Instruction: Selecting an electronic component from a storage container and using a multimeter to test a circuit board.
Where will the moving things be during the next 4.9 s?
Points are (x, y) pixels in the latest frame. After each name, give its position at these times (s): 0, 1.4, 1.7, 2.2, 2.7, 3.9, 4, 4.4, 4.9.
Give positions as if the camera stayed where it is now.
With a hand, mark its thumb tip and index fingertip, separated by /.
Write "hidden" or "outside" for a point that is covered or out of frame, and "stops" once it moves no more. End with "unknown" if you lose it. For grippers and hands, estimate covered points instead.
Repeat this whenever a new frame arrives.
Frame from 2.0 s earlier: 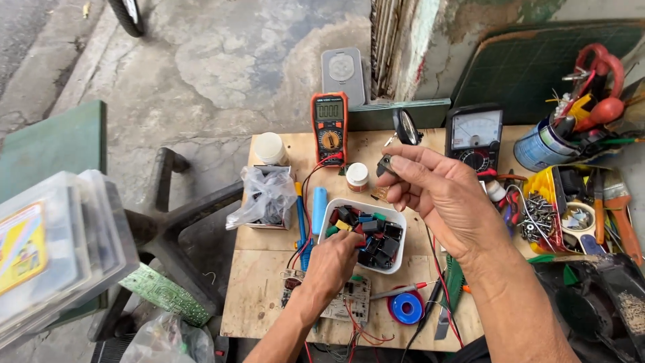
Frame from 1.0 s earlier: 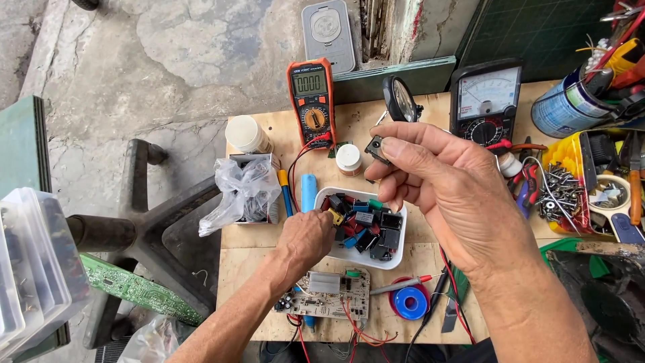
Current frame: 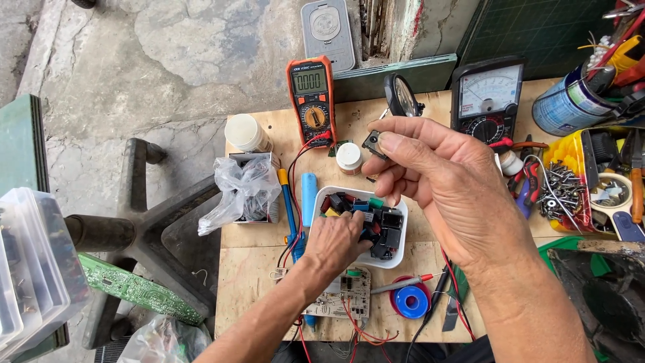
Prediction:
small black three-legged transistor: (375, 143) (374, 146) (375, 145) (379, 146) (375, 145) (429, 122) (436, 124) (436, 129) (442, 123)
left hand: (370, 243)/(352, 230) (373, 248)/(378, 248) (370, 224)/(369, 232) (367, 250)/(359, 242) (362, 247)/(374, 226) (383, 302)/(357, 337) (349, 326)/(344, 351) (321, 294)/(316, 268) (319, 246)/(311, 229)
right hand: (387, 142)/(372, 131) (385, 144)/(368, 135) (385, 143)/(369, 134) (389, 144)/(373, 136) (386, 143)/(368, 136) (438, 129)/(428, 109) (446, 129)/(436, 110) (448, 135)/(438, 115) (455, 132)/(440, 110)

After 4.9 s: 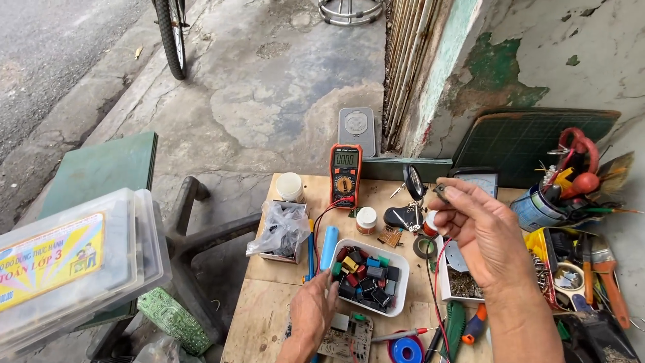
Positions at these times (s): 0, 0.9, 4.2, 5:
small black three-legged transistor: (440, 191) (356, 271) hidden hidden
left hand: (336, 283)/(330, 269) (347, 270)/(354, 268) (271, 264)/(283, 261) (316, 258)/(316, 268)
right hand: (447, 196)/(440, 185) (354, 287)/(353, 256) unknown

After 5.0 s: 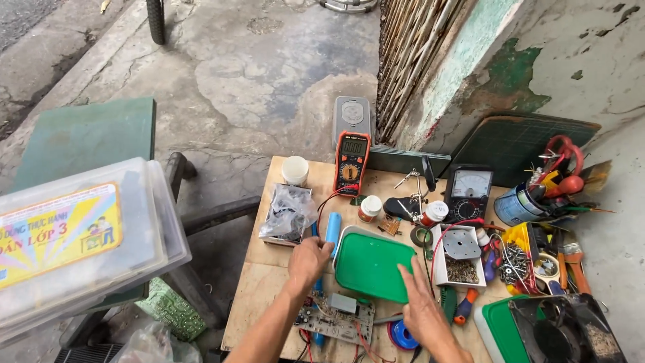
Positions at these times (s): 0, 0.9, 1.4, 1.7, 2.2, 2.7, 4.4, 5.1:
small black three-legged transistor: hidden hidden hidden (339, 238) (349, 235) (377, 238) (394, 237) (392, 239)
left hand: (330, 241)/(327, 251) (342, 248)/(338, 253) (341, 221)/(347, 231) (330, 226)/(342, 216) (343, 228)/(355, 217) (370, 237)/(380, 221) unknown
right hand: (413, 310)/(401, 260) (402, 299)/(405, 264) (371, 241)/(390, 216) (358, 258)/(382, 229) (377, 250)/(371, 236) (388, 256)/(381, 250) (405, 244)/(393, 233) (401, 245)/(391, 240)

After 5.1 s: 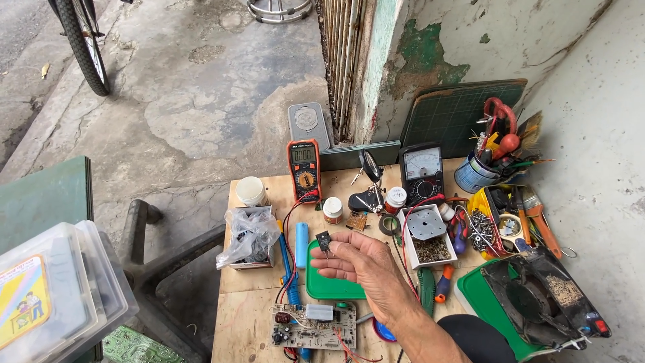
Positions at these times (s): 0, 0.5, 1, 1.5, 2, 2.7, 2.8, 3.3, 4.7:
small black three-legged transistor: (324, 241) (318, 242) (314, 248) (309, 259) (317, 254) (319, 256) (318, 256) (311, 260) (313, 262)
right hand: (331, 245)/(326, 242) (328, 249)/(319, 241) (325, 256)/(315, 243) (316, 266)/(303, 259) (323, 254)/(317, 254) (322, 254)/(320, 263) (320, 255)/(318, 260) (317, 255)/(311, 265) (320, 253)/(326, 275)

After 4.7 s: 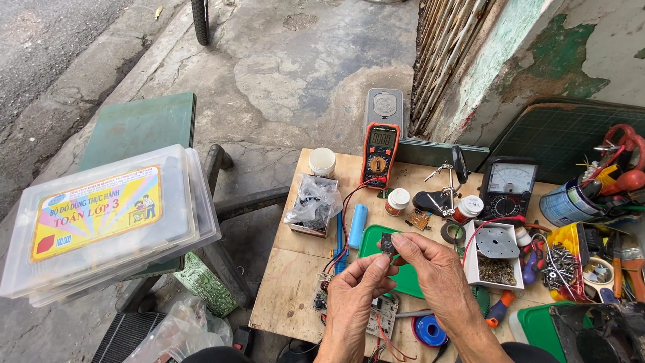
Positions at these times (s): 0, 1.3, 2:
small black three-legged transistor: (388, 244) (390, 256) (441, 249)
left hand: (385, 259)/(390, 258) (386, 259)/(386, 270) (425, 219)/(428, 241)
right hand: (395, 238)/(396, 261) (446, 275)/(437, 253) (513, 239)/(507, 238)

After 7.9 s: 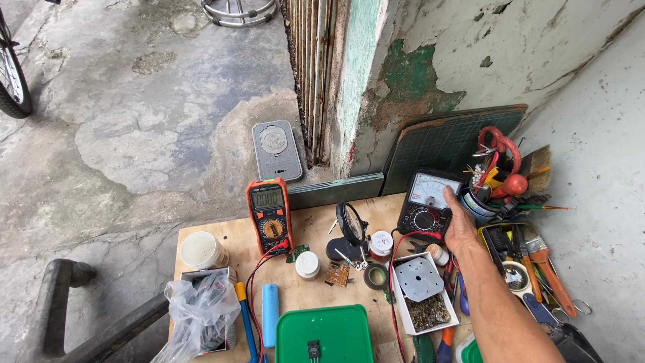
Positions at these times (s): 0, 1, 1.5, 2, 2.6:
right hand: (446, 187)/(444, 191) (426, 229)/(428, 225) (427, 225)/(427, 225) (418, 244)/(428, 236) outside

